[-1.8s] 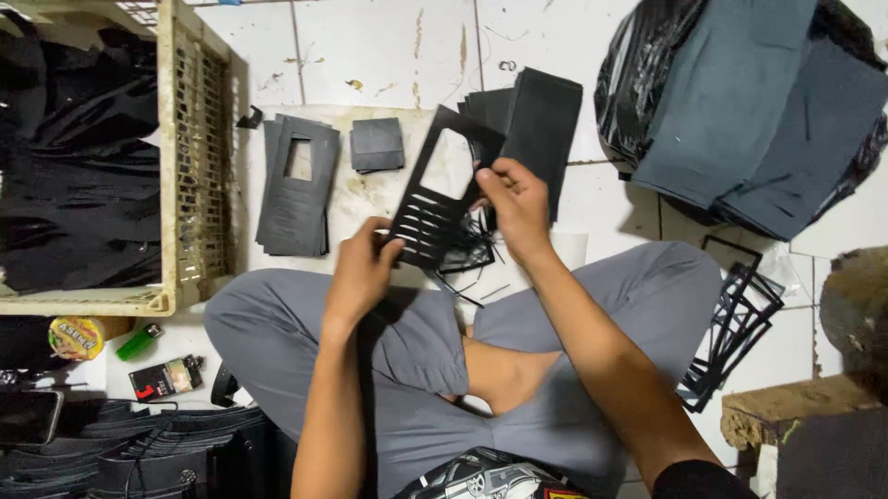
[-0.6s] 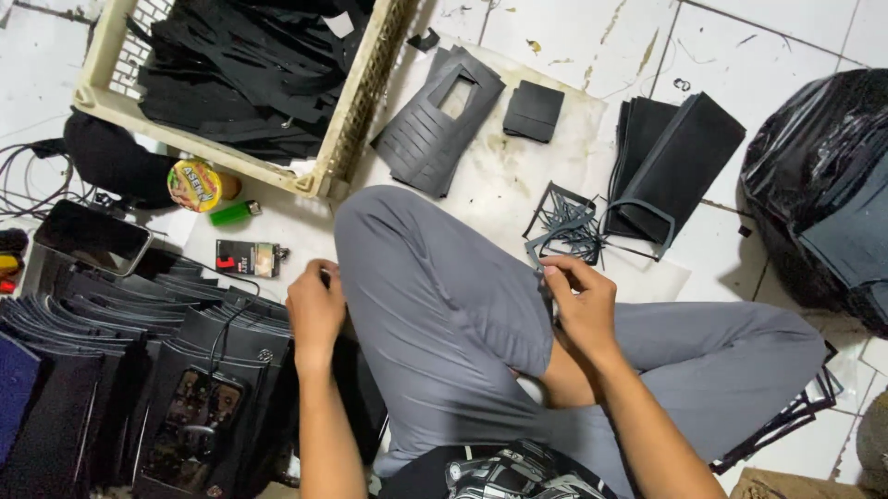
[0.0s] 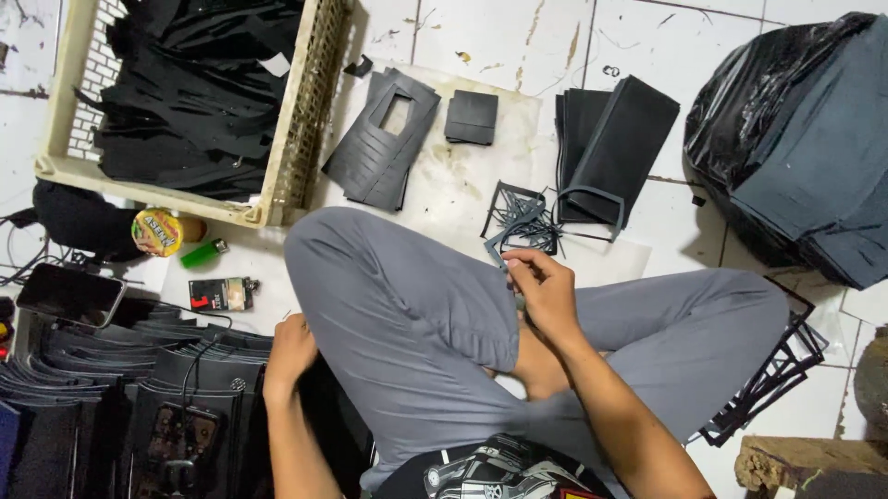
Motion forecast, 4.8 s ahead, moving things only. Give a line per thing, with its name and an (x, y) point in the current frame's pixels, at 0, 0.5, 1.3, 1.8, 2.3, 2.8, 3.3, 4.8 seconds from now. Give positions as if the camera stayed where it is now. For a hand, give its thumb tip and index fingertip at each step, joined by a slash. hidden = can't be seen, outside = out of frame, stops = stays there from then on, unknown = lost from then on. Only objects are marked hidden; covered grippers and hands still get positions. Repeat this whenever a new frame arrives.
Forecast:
black and red cigarette pack: (221, 294) (204, 299) hidden hidden (308, 343) stops
drink cup with yellow lid: (162, 231) (162, 231) (162, 231) (162, 231) (162, 231) (149, 246) (72, 217) (78, 138)
black cloth cap: (80, 219) (80, 219) (80, 219) (80, 219) (80, 219) (80, 219) outside hidden
left hand: (319, 318)/(320, 329) (250, 286)/(256, 280) (275, 292)/(255, 290) (297, 302)/(297, 298) (209, 276)/(206, 271) (177, 259)/(119, 249) (103, 215)/(43, 219) (2, 177)/outside

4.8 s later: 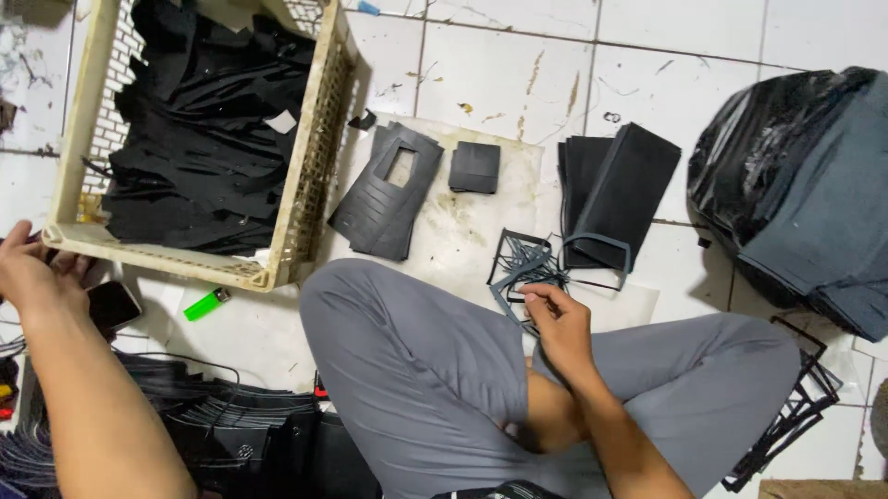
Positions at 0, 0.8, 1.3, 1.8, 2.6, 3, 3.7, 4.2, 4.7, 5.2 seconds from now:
bunch of leather frame offcuts: (520, 272) (537, 261) (583, 268) (610, 267) (621, 274) (792, 409) (878, 493) (857, 449) stops
stack of small leather squares: (475, 168) (475, 168) (475, 168) (475, 168) (475, 168) (475, 168) (475, 168) (475, 168) (475, 168) (519, 195)
left hand: (27, 238)/(25, 219) (524, 234)/(525, 229) (572, 215)/(574, 234) (582, 281)/(584, 286) (602, 261)/(602, 238) (772, 410)/(760, 401) outside (610, 270)/(616, 262) (570, 229)/(573, 221) (506, 227)/(543, 163)
right hand: (530, 301)/(522, 293) (561, 253)/(554, 247) (638, 249)/(635, 237) (674, 249)/(672, 240) (660, 275)/(664, 265) (867, 417)/(879, 397) outside outside (663, 248)/(659, 239) (650, 256)/(644, 252)

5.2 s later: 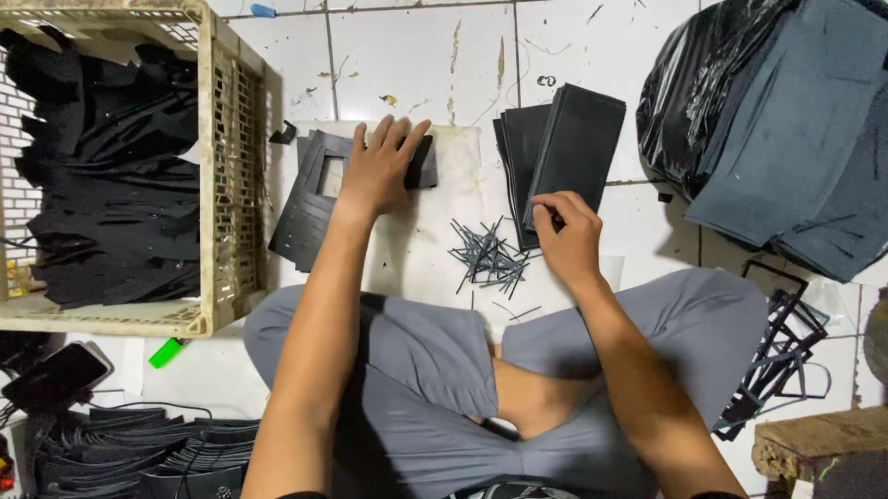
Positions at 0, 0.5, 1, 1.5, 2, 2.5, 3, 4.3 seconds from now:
black slotted leather wallet panel: (577, 152) (577, 152) (577, 152) (581, 156) (597, 164) (582, 254) (520, 269) (518, 279)
left hand: (405, 200)/(424, 125) (405, 188)/(423, 148) (413, 190)/(430, 146) (535, 205)/(535, 188) (558, 209)/(553, 180) (535, 190)/(521, 228) (487, 219)/(491, 224) (530, 265)/(536, 249)
right hand: (541, 207)/(534, 203) (554, 200)/(546, 197) (562, 197)/(557, 189) (582, 198)/(612, 182) (612, 202)/(612, 207) (610, 248)/(612, 254) (584, 257)/(575, 257) (590, 196)/(598, 190)

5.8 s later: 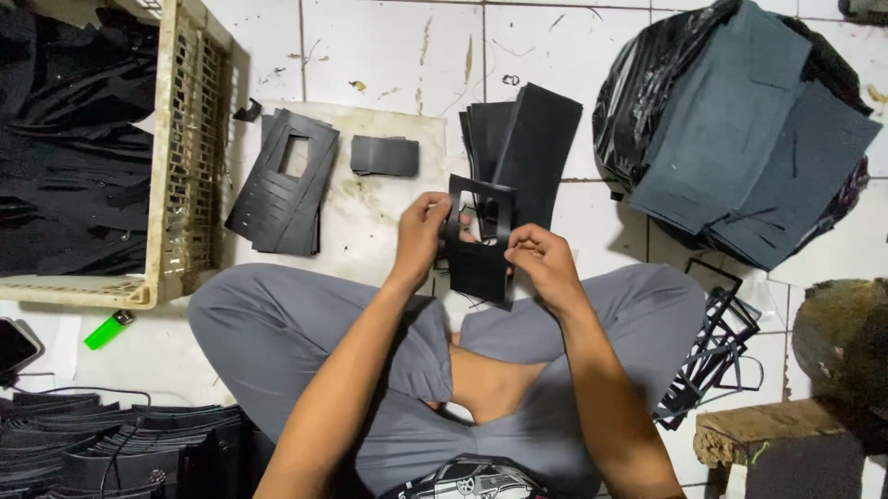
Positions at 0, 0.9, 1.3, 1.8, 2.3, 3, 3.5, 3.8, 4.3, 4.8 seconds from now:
black slotted leather wallet panel: (480, 243) (481, 278) (499, 259) (497, 265) (498, 258) (480, 222) (466, 207) (461, 205) (451, 194) (469, 202)
thin leather border offcut: hidden hidden hidden hidden hidden (510, 171) (514, 198) (515, 207) (509, 216) (505, 230)
left hand: (449, 202)/(458, 203) (470, 222)/(476, 228) (463, 209)/(470, 214) (474, 224)/(485, 235) (476, 216)/(474, 194) (460, 204)/(463, 212) (484, 228)/(476, 228) (489, 232)/(475, 229) (470, 208)/(464, 210) (480, 224)/(485, 248)
right hand: (507, 254)/(508, 247) (482, 252)/(485, 281) (523, 218)/(514, 228) (487, 236)/(488, 235) (525, 214)/(517, 213) (493, 260)/(487, 238) (495, 243)/(499, 234) (495, 244)/(494, 242) (475, 258)/(470, 246) (477, 252)/(480, 255)

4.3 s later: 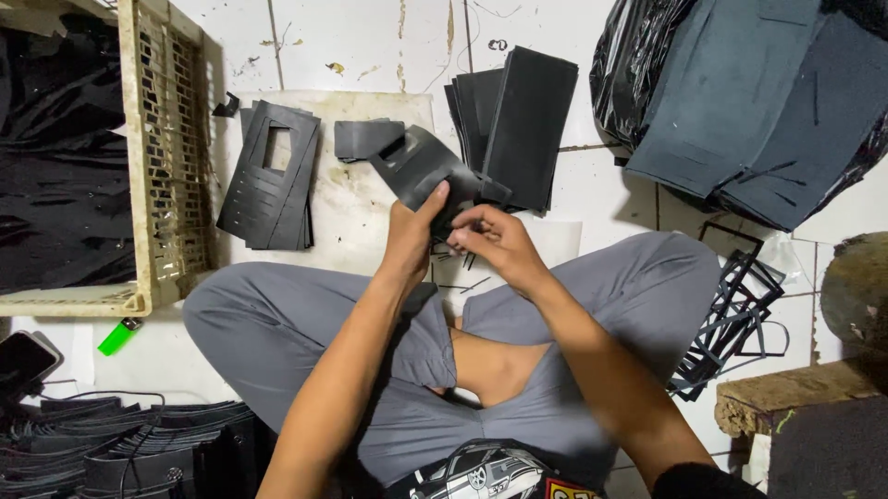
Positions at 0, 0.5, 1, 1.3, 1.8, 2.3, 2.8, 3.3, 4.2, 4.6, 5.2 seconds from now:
black slotted leather wallet panel: (426, 172) (448, 179) (404, 164) (391, 157) (445, 195) (454, 202) (486, 217) (514, 234) (458, 194) (463, 209) (407, 172)
thin leather border offcut: (491, 190) (487, 205) (483, 221) (482, 225) (569, 271) (882, 372) (785, 330) hidden hidden hidden hidden
left hand: (446, 185)/(444, 188) (461, 201)/(470, 225) (400, 165)/(443, 183) (402, 165)/(431, 174) (463, 203)/(465, 224) (447, 214)/(453, 212) (482, 231)/(488, 221) (504, 267)/(489, 273) (433, 182)/(442, 198) (439, 174)/(448, 199) (367, 148)/(381, 170)
right hand: (456, 237)/(453, 224) (459, 231)/(464, 233) (439, 267)/(439, 264) (454, 260)/(449, 256) (663, 294)/(638, 275) outside (690, 349)/(696, 346) (547, 232)/(542, 219) (470, 186)/(478, 158) (485, 180)/(481, 182) (493, 177)/(477, 174)

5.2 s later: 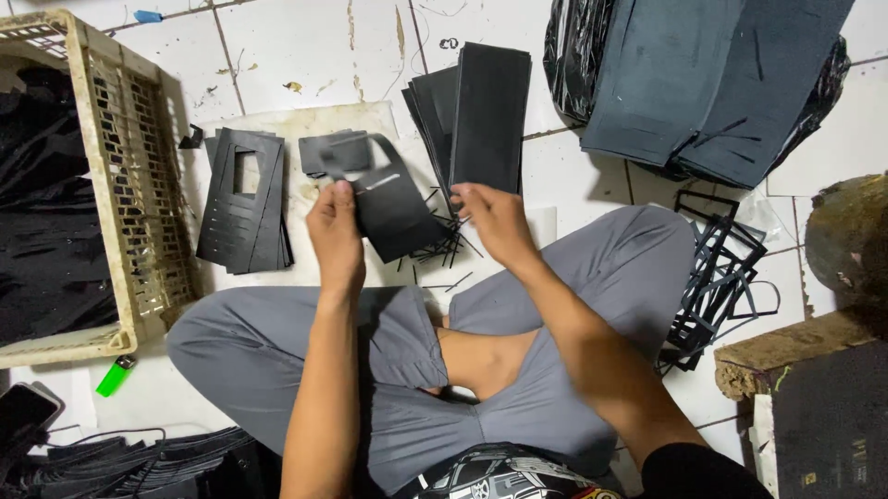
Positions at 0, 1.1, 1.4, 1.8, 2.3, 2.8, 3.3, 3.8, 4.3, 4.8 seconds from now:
black slotted leather wallet panel: (382, 197) (426, 216) (435, 207) (429, 217) (400, 201) (415, 199) (429, 192) (433, 211) (433, 215) (429, 190)
left hand: (340, 179)/(356, 198) (413, 199)/(422, 222) (418, 204)/(427, 225) (401, 194)/(417, 214) (361, 183)/(377, 200) (383, 184)/(394, 199) (413, 199)/(426, 212) (398, 195)/(411, 211) (433, 202)/(432, 222) (434, 202)/(434, 212)
right hand: (466, 191)/(451, 189) (435, 215)/(431, 207) (438, 220)/(437, 218) (455, 205)/(452, 207) (468, 200)/(466, 194) (453, 210)/(449, 201) (442, 205)/(469, 161) (472, 193)/(463, 198) (449, 212)/(444, 213) (449, 210)/(449, 202)

